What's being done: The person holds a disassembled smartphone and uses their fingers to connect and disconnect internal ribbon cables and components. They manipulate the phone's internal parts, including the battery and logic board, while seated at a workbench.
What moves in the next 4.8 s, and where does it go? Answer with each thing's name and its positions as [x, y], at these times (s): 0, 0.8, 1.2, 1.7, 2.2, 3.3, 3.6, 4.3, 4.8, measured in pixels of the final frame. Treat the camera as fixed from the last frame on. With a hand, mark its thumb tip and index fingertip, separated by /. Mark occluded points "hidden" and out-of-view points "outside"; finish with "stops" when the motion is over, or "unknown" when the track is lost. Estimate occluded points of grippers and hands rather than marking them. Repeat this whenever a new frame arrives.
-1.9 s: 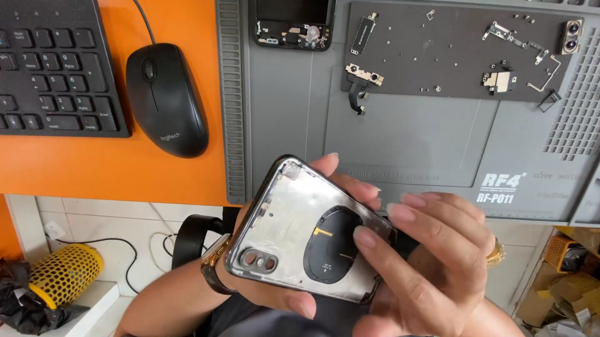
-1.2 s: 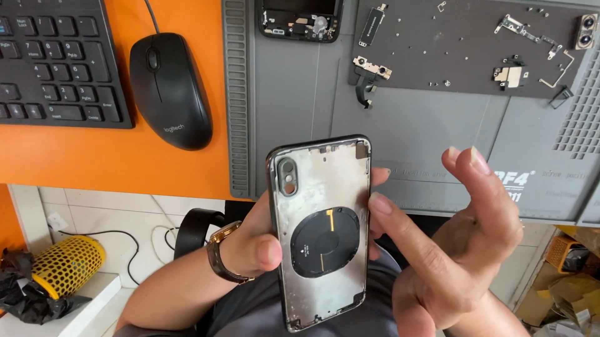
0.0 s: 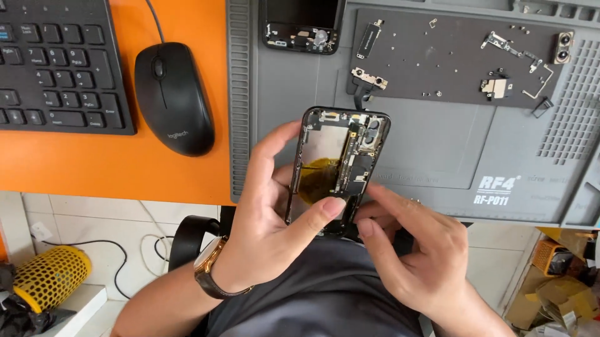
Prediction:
disassembled smartphone housing: [336, 170] [330, 179] [330, 178] [344, 187] [345, 187] [349, 179] [343, 183] [346, 181] [351, 184]
small black SIM tray: hidden hidden hidden hidden hidden [397, 207] [390, 204] [378, 214] hidden
left hand: [337, 205]/[303, 126] [346, 202]/[314, 141] [343, 201]/[307, 140] [349, 214]/[315, 154] [355, 212]/[316, 156] [370, 203]/[338, 139] [363, 207]/[320, 145] [360, 207]/[324, 146] [361, 209]/[328, 148]
right hand: [368, 219]/[374, 188] [356, 223]/[362, 205] [352, 218]/[363, 198] [351, 228]/[368, 216] [360, 226]/[376, 215] [393, 216]/[417, 201] [382, 212]/[412, 203] [391, 201]/[387, 211] [394, 203]/[390, 211]

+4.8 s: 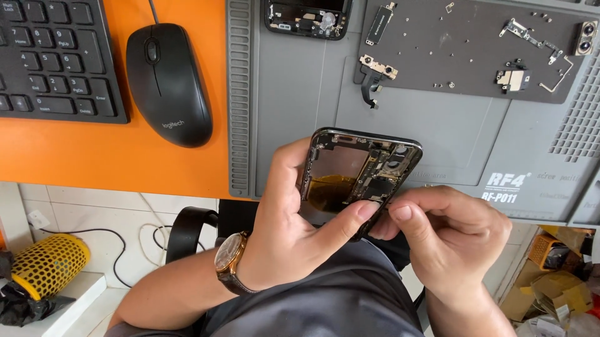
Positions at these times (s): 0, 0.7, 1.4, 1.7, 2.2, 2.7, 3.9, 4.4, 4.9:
disassembled smartphone housing: [354, 182] [351, 184] [354, 183] [362, 188] [357, 184] [351, 183] [369, 203] [368, 200] [385, 209]
left hand: [364, 208]/[330, 143] [367, 211]/[325, 146] [365, 214]/[337, 140] [369, 220]/[346, 146] [366, 214]/[337, 142] [361, 214]/[334, 139] [374, 238]/[361, 151] [373, 233]/[361, 164] [378, 226]/[373, 182]
right hand: [398, 202]/[393, 209] [401, 205]/[395, 211] [408, 224]/[398, 224] [408, 223]/[404, 227] [405, 218]/[399, 224] [402, 220]/[398, 226] [402, 248]/[398, 240] [398, 240]/[389, 235] [423, 213]/[448, 166]

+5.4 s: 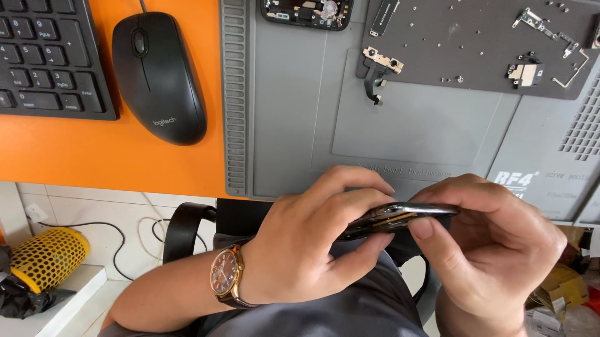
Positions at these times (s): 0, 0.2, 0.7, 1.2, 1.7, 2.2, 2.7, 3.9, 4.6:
right hand: [416, 212]/[429, 201] [408, 216]/[422, 200] [409, 212]/[418, 202] [408, 215]/[419, 206] [409, 212]/[419, 203] [405, 210]/[416, 203] [404, 213]/[413, 208] [406, 218]/[413, 215] [411, 222]/[420, 214]

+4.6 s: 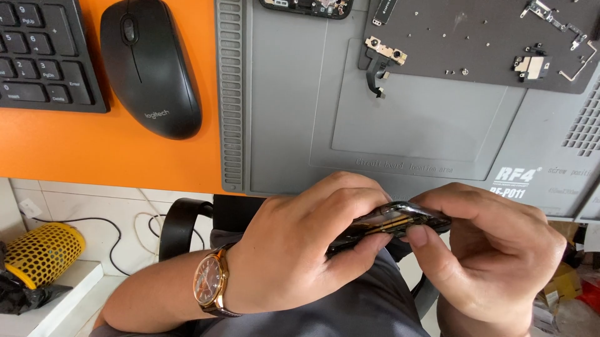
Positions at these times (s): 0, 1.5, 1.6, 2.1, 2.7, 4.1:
disassembled smartphone housing: [385, 223] [399, 248] [399, 248] [398, 247] [396, 241] [398, 252]
left hand: [381, 231]/[381, 202] [383, 252]/[384, 228] [384, 252]/[384, 229] [384, 251]/[386, 228] [386, 247]/[383, 223] [364, 236]/[379, 234]
right hand: [413, 219]/[422, 211] [411, 237]/[414, 230] [410, 237]/[413, 229] [411, 238]/[413, 231] [415, 236]/[416, 225] [419, 239]/[411, 234]

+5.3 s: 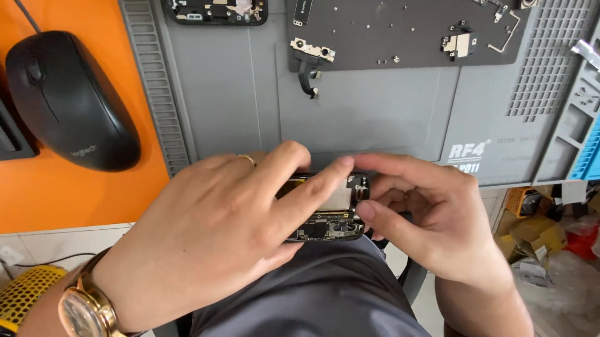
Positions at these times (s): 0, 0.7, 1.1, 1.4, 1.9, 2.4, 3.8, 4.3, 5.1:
disassembled smartphone housing: [317, 208] [321, 151] [329, 167] [324, 173] [321, 175] [319, 179] [300, 210] [301, 152] [331, 211]
left hand: [294, 247]/[337, 166] [309, 219]/[309, 209] [315, 229]/[307, 227] [315, 232]/[302, 233] [308, 232]/[294, 234] [308, 233]/[292, 244] [303, 249]/[310, 224] [278, 210]/[276, 224] [311, 228]/[316, 246]
right hand: [360, 205]/[355, 162] [355, 223]/[377, 165] [352, 221]/[382, 171] [351, 221]/[378, 179] [359, 226]/[403, 174] [354, 221]/[385, 176] [363, 226]/[399, 206] [341, 269]/[412, 213] [341, 270]/[358, 276]

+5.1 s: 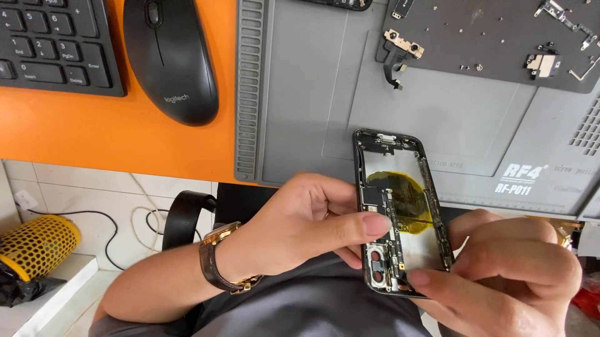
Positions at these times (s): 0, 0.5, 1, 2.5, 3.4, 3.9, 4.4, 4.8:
disassembled smartphone housing: [401, 211] [400, 203] [401, 207] [408, 214] [405, 211] [402, 202] [381, 199] [388, 156]
left hand: [383, 222]/[377, 241] [384, 233]/[387, 240] [385, 239]/[382, 246] [389, 255]/[379, 264] [387, 249]/[375, 257] [356, 238]/[323, 248] [356, 205]/[361, 158] [345, 182]/[384, 120]
right hand: [400, 269]/[420, 277] [414, 258]/[410, 274] [407, 269]/[419, 283] [412, 265]/[418, 292] [411, 268]/[422, 294] [455, 327]/[506, 276] [455, 213]/[451, 155] [438, 205]/[465, 156]

